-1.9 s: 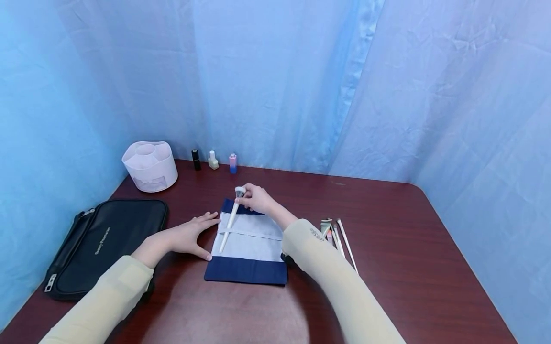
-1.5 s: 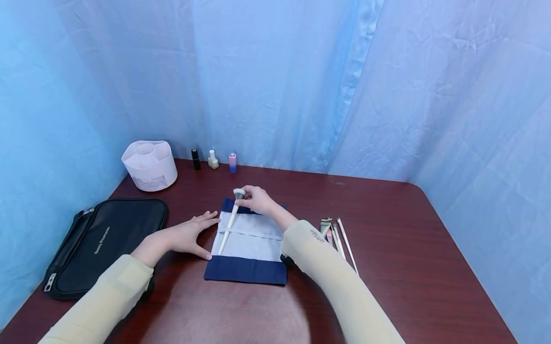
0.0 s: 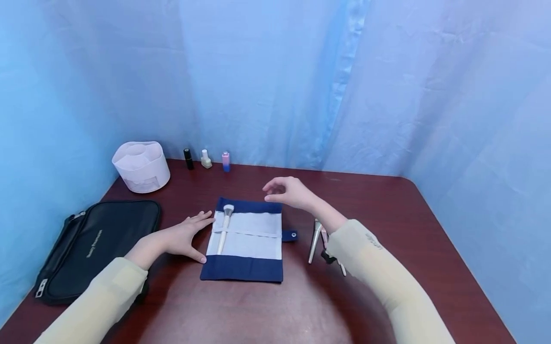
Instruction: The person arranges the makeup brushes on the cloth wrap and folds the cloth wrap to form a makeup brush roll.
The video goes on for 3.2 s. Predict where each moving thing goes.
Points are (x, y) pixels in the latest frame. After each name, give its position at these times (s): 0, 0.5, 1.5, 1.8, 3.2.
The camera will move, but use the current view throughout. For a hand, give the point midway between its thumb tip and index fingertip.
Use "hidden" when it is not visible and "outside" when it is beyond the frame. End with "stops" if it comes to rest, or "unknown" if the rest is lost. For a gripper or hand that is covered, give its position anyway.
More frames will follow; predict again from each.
gold wide flat makeup brush: (314, 242) (314, 242) (308, 239) (304, 228) (244, 200)
right hand: (269, 195) (307, 217) (308, 223) (304, 213) (250, 179)

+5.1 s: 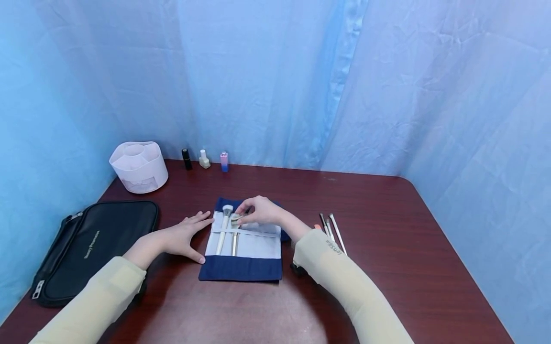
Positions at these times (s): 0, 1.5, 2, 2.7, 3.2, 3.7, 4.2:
small pink makeup brush: (319, 227) (319, 227) (329, 248) (321, 242) (303, 219) (269, 205) (259, 209)
right hand: (242, 218) (321, 237) (318, 238) (310, 230) (299, 204) (271, 191) (263, 195)

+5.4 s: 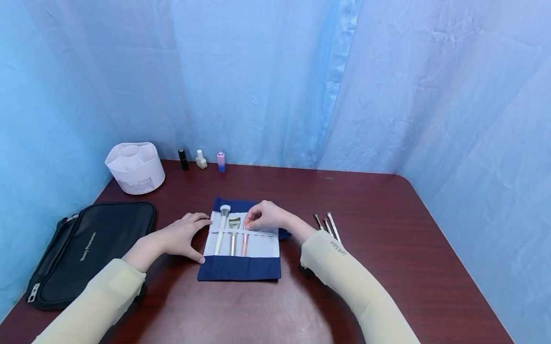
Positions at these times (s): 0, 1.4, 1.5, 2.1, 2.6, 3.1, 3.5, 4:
thin beige dark-tipped makeup brush: (320, 226) (320, 226) (320, 226) (329, 241) (328, 240) (315, 227) (296, 209) (278, 195)
right hand: (251, 226) (320, 221) (322, 223) (320, 226) (319, 225) (311, 215) (299, 199) (280, 180)

